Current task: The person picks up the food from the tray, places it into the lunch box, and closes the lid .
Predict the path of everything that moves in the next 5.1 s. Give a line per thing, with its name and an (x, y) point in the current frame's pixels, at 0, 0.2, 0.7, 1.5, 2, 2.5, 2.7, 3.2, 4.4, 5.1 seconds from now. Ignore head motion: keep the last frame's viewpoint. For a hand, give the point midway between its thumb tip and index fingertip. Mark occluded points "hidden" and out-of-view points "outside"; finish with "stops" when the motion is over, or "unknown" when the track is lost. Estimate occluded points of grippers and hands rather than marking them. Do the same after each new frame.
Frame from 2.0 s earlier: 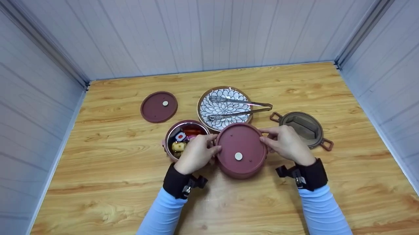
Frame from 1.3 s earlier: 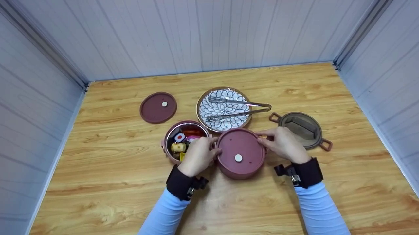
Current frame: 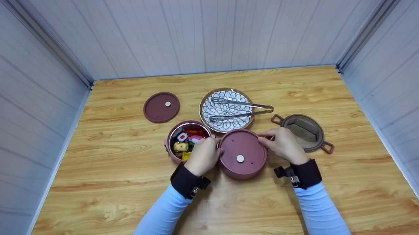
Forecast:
left hand: (223, 143) (228, 142) (234, 149) (235, 149) (236, 150) (235, 153) stops
right hand: (256, 136) (256, 137) (252, 148) (251, 148) (247, 151) (247, 150) (248, 148) (251, 143) (256, 138) (254, 138)

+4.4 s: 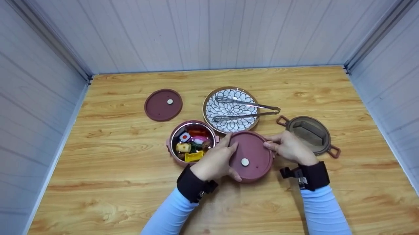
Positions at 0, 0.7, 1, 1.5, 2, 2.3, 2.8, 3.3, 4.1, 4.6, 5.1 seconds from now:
maroon round lid with white valve: (163, 105) (163, 105) (163, 105) (163, 105) (163, 105) (164, 105) (163, 105) (162, 106) (195, 107) (228, 133) (229, 139)
right hand: (261, 141) (260, 141) (259, 141) (260, 141) (261, 141) (264, 140) (268, 136) (272, 133) (265, 130) (256, 129) (252, 133)

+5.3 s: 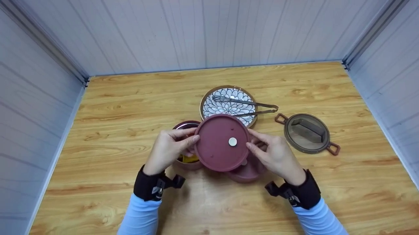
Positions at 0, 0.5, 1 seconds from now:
maroon round lid with white valve: (223, 142) (212, 143) (205, 136)
left hand: (198, 133) (187, 133) (181, 128)
right hand: (244, 136) (233, 146) (224, 134)

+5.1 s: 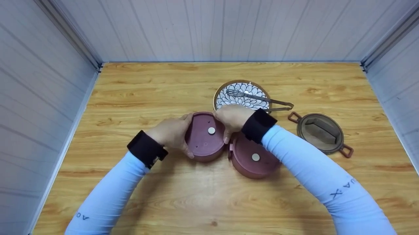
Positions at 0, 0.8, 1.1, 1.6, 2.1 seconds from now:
right hand: (220, 132) (213, 127) stops

